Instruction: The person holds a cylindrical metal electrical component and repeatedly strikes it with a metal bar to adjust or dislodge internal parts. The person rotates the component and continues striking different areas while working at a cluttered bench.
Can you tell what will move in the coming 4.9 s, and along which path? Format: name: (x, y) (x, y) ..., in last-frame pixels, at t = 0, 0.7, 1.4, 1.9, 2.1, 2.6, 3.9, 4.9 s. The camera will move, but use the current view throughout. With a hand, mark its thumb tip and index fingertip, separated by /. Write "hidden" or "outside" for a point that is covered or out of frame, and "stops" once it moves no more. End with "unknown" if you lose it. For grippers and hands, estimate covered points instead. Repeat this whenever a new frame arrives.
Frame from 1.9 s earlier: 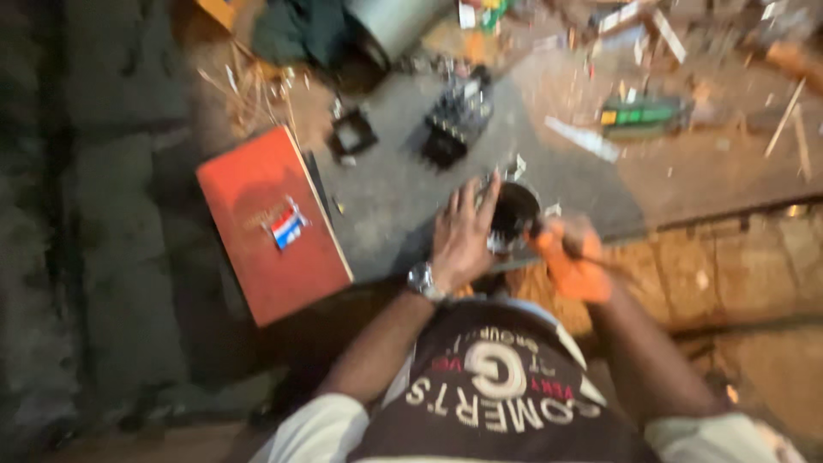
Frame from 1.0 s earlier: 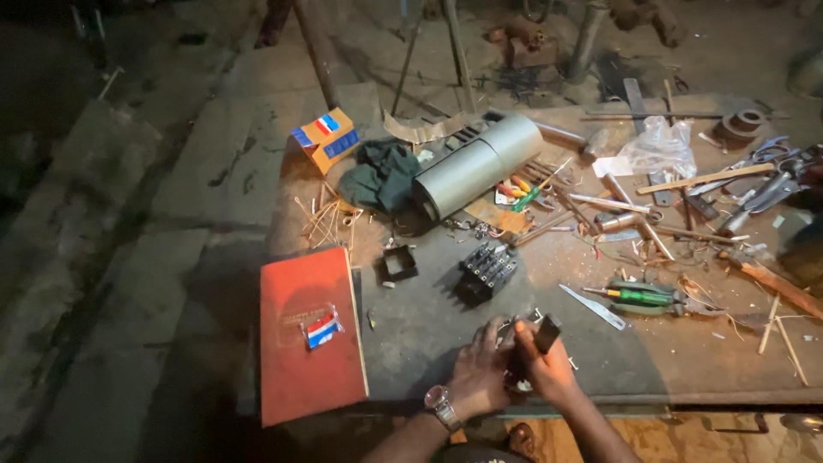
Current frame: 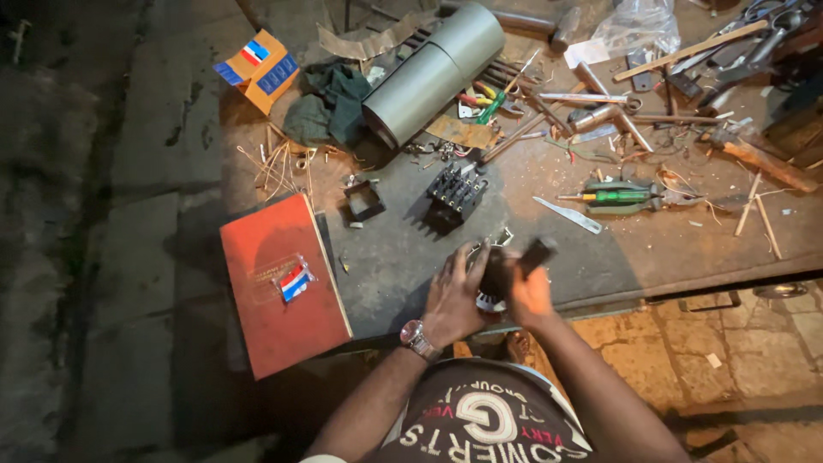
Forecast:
flat dark metal bar: (527, 262) (519, 281) (515, 277) (546, 265) (558, 270) (607, 271) (543, 280) (545, 272)
right hand: (510, 264)/(500, 273) (490, 282)/(500, 295) (489, 266)/(493, 287) (517, 267)/(521, 290) (521, 261)/(537, 285) (576, 257)/(582, 292) (512, 265)/(511, 288) (515, 260)/(503, 272)

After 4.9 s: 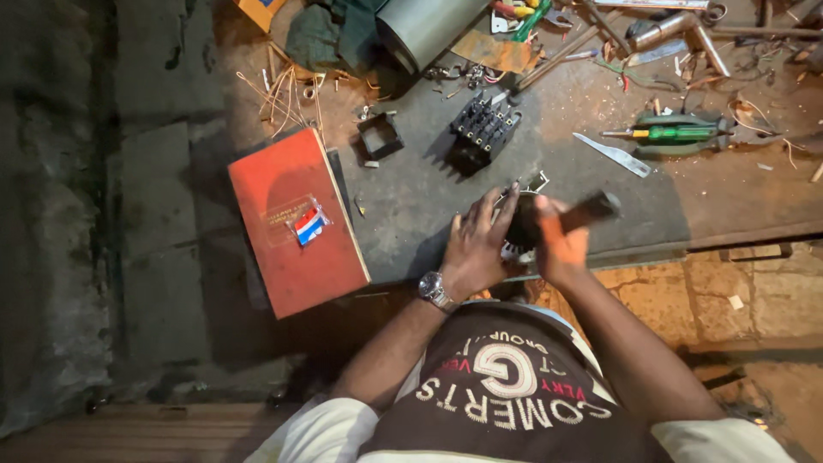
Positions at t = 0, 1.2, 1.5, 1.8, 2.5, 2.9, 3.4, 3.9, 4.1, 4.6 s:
flat dark metal bar: (572, 217) (575, 225) (584, 231) (581, 238) (575, 235) (579, 236) (556, 219) (578, 241) (553, 230) (566, 239)
right hand: (541, 204)/(526, 216) (539, 202)/(528, 221) (543, 204)/(530, 218) (540, 208)/(528, 220) (536, 207)/(528, 231) (535, 205)/(529, 225) (536, 204)/(526, 221) (533, 211)/(524, 229) (532, 210)/(522, 224) (525, 212)/(526, 231)

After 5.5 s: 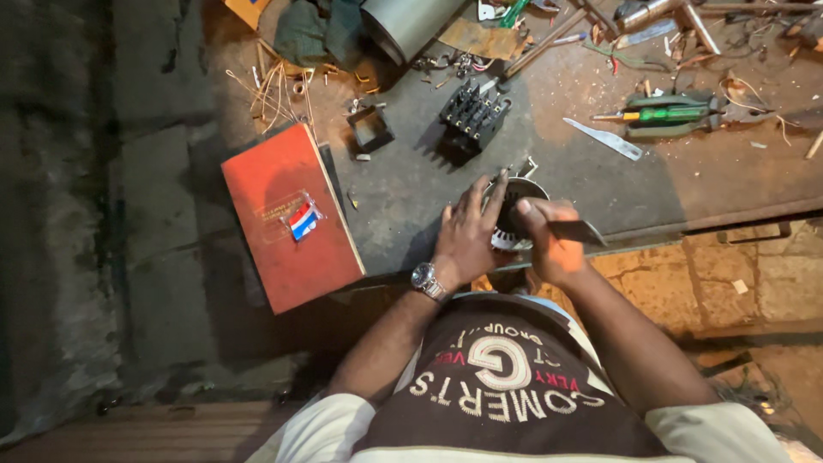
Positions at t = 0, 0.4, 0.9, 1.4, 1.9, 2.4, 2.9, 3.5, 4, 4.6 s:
flat dark metal bar: (559, 228) (557, 220) (567, 220) (555, 211) (600, 210) (634, 216) (556, 226) (527, 222) (566, 223) (585, 214)
right hand: (516, 206)/(515, 223) (522, 202)/(517, 219) (520, 201)/(523, 224) (524, 200)/(534, 222) (546, 192)/(552, 223) (580, 196)/(600, 233) (520, 205)/(524, 223) (500, 218)/(515, 233) (523, 209)/(528, 229) (541, 192)/(534, 213)

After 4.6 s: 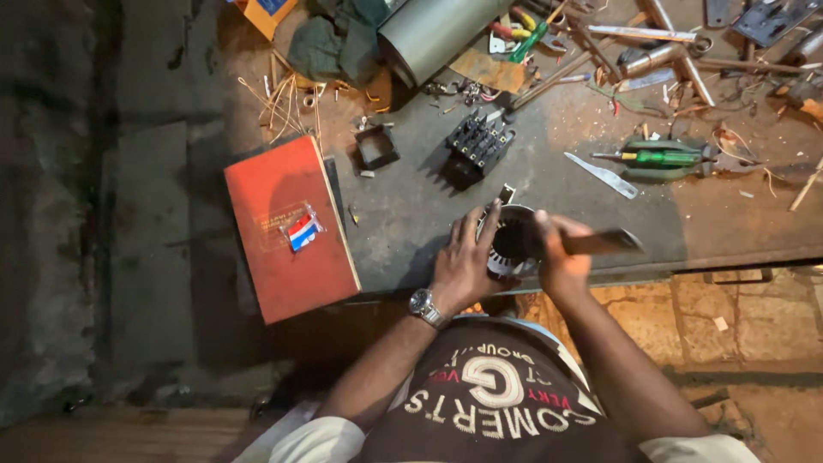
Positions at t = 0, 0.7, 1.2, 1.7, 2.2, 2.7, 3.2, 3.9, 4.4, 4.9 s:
flat dark metal bar: (579, 244) (565, 247) (564, 241) (558, 260) (533, 248) (546, 262) (544, 253) (594, 254) (640, 292) (629, 266)
left hand: (516, 285)/(494, 200) (516, 285)/(494, 198) (519, 283)/(496, 199) (520, 283)/(495, 198) (518, 288)/(494, 199) (518, 284)/(495, 199) (517, 284)/(493, 199) (524, 280)/(492, 207) (536, 286)/(487, 210) (529, 291)/(487, 209)
right hand: (539, 220)/(531, 239) (535, 218)/(533, 243) (530, 219)/(528, 242) (514, 225)/(516, 243) (504, 249)/(520, 261) (501, 251)/(518, 264) (511, 243)/(533, 261) (535, 235)/(544, 248) (591, 265)/(612, 290) (577, 251)/(593, 262)

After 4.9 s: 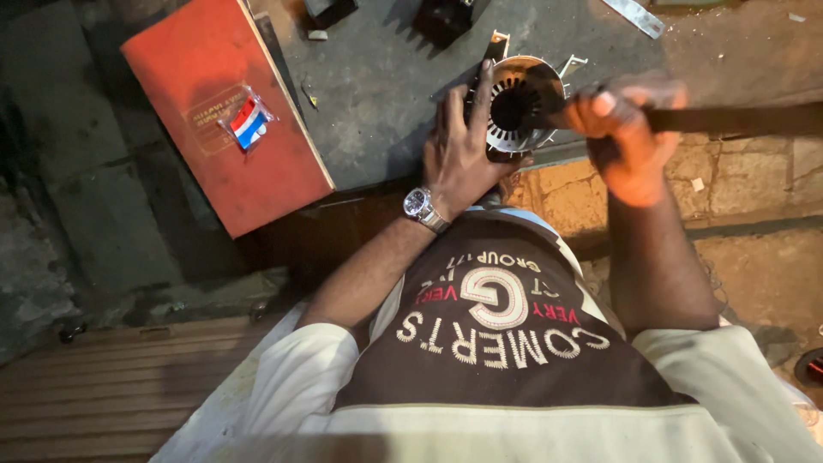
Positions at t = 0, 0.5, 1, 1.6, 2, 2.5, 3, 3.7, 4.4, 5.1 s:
flat dark metal bar: (669, 120) (595, 98) (603, 110) (583, 111) (558, 103) (588, 118) (560, 111) (600, 125) (583, 122) (577, 95)
left hand: (529, 167)/(481, 65) (520, 162)/(485, 57) (519, 155)/(483, 54) (523, 155)/(485, 43) (524, 155)/(486, 39) (524, 157)/(485, 41) (523, 157)/(487, 39) (521, 154)/(484, 41) stops
right hand: (603, 106)/(619, 120) (559, 79)/(551, 117) (551, 79)/(541, 120) (523, 97)/(542, 125) (513, 103)/(535, 129) (518, 100)/(542, 126) (515, 103)/(537, 124) (528, 102)/(551, 130) (521, 97)/(540, 130) (547, 77)/(547, 111)

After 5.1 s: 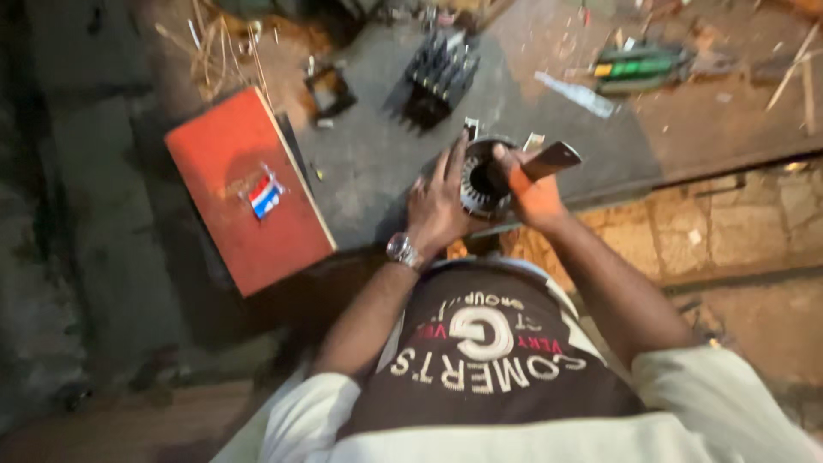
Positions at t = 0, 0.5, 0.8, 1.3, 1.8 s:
flat dark metal bar: (538, 166) (632, 186) (617, 195) (624, 189) (516, 189)
right hand: (510, 152)/(516, 179) (592, 154)/(588, 195) (580, 165)/(580, 200) (585, 162)/(586, 199) (484, 179)/(503, 205)

